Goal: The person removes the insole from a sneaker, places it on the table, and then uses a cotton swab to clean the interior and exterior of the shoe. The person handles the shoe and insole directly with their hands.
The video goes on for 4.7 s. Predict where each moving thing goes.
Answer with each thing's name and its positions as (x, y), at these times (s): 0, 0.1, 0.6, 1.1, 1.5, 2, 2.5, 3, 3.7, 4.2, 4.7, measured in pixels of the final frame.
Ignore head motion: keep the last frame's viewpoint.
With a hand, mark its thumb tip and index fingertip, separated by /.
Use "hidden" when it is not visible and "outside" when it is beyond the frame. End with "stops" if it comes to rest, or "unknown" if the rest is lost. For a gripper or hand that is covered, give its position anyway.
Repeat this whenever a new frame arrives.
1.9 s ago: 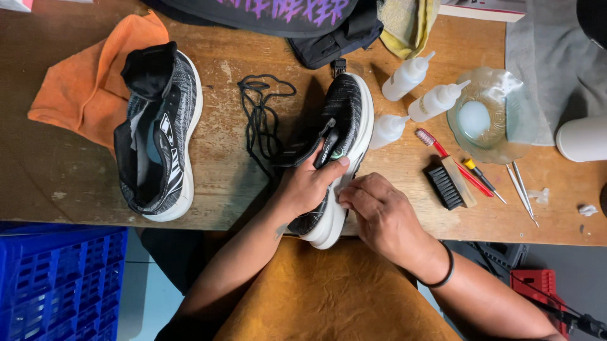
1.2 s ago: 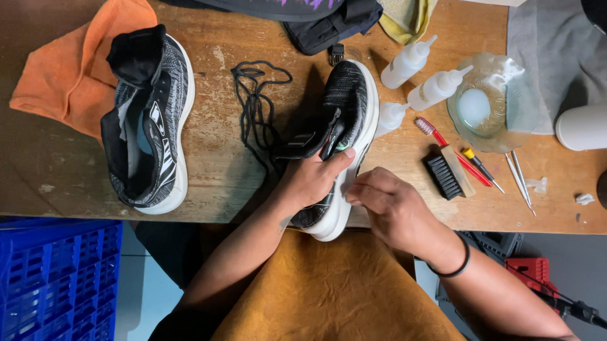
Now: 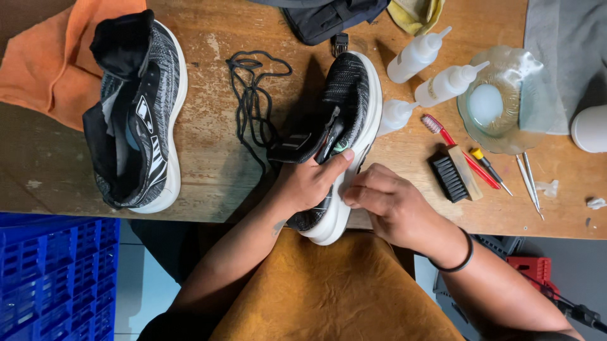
black and grey sneaker with white sole: (338, 147) (338, 146) (333, 147) (333, 147) (333, 148) (331, 148) (330, 147) (324, 146) (316, 155) (332, 157) (331, 157)
small white cotton wad: hidden hidden hidden hidden hidden hidden hidden (335, 175) (337, 155) (349, 168) (352, 165)
left hand: (349, 155)/(349, 129) (345, 151)/(350, 131) (347, 153)/(347, 135) (347, 149)/(346, 135) (348, 155)/(348, 137) (345, 154)/(346, 135) (344, 150)/(341, 138) (334, 145)/(332, 145) (323, 165)/(313, 171) (349, 162)/(334, 132) (348, 158)/(335, 129)
right hand: (345, 201)/(344, 205) (353, 195)/(347, 199) (343, 220)/(348, 222) (340, 202)/(342, 204) (341, 200)/(342, 204) (340, 218)/(342, 221) (343, 206)/(342, 206) (338, 200)/(333, 194) (349, 178)/(340, 171) (363, 188)/(353, 180) (366, 189)/(354, 179)

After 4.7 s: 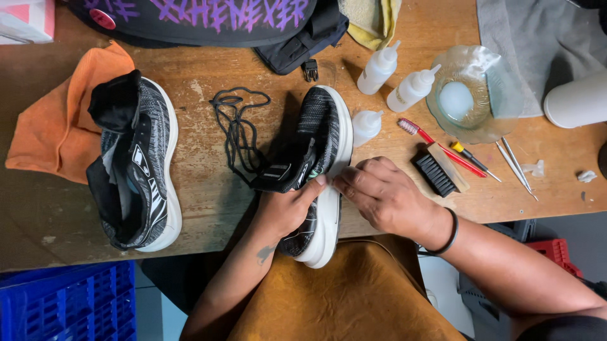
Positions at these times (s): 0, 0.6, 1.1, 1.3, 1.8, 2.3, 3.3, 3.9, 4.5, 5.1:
small white cotton wad: (333, 178) (333, 176) (328, 180) (328, 201) (327, 204) (331, 213) (355, 163) (337, 188) (332, 178) (332, 176)
left hand: (328, 172)/(314, 148) (327, 170)/(315, 144) (323, 168)/(312, 146) (327, 168)/(314, 149) (325, 171)/(315, 147) (325, 172)/(313, 150) (327, 181)/(312, 150) (330, 178)/(322, 163) (327, 178)/(322, 168) (327, 176)/(320, 171)
right hand: (349, 198)/(338, 191) (341, 193)/(335, 191) (333, 195)/(330, 192) (333, 218)/(326, 221) (333, 219)/(331, 220) (340, 220)/(335, 227) (368, 175)/(358, 170) (346, 197)/(335, 199) (345, 190)/(331, 192) (342, 193)/(333, 191)

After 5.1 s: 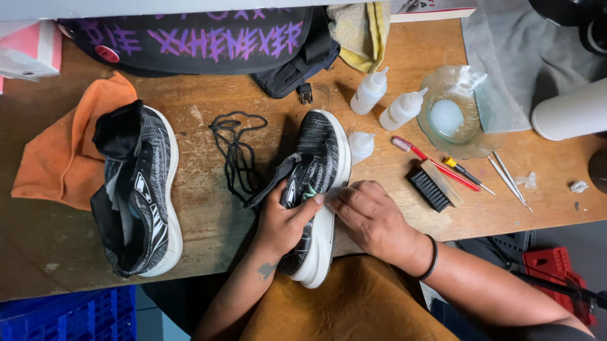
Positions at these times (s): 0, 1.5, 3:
black and grey sneaker with white sole: (312, 195) (310, 195) (273, 198)
small white cotton wad: (329, 196) (336, 187) (366, 182)
left hand: (325, 196)/(317, 190) (318, 197)/(314, 189) (208, 292)/(175, 243)
right hand: (339, 213)/(331, 211) (339, 196)/(338, 197) (379, 193)/(374, 192)

